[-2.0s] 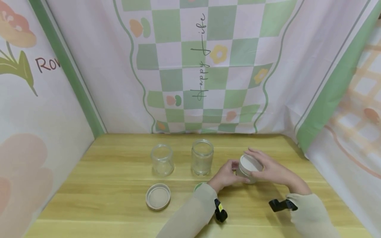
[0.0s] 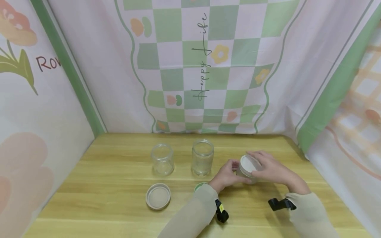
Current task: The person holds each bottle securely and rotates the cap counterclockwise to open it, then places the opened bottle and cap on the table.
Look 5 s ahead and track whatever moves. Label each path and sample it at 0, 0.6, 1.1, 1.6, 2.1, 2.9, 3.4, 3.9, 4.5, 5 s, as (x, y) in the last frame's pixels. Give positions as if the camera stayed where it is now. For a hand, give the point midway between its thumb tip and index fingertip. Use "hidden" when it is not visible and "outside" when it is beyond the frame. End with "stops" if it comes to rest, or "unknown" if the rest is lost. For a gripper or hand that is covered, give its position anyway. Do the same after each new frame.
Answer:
white screw lid: (250, 164) (250, 164) (249, 164) (251, 162) (254, 161) (259, 166) (262, 173) (262, 193) (262, 198) (263, 203)
right hand: (256, 163) (253, 162) (251, 163) (253, 161) (256, 158) (261, 165) (266, 170) (270, 189) (271, 196) (271, 200)

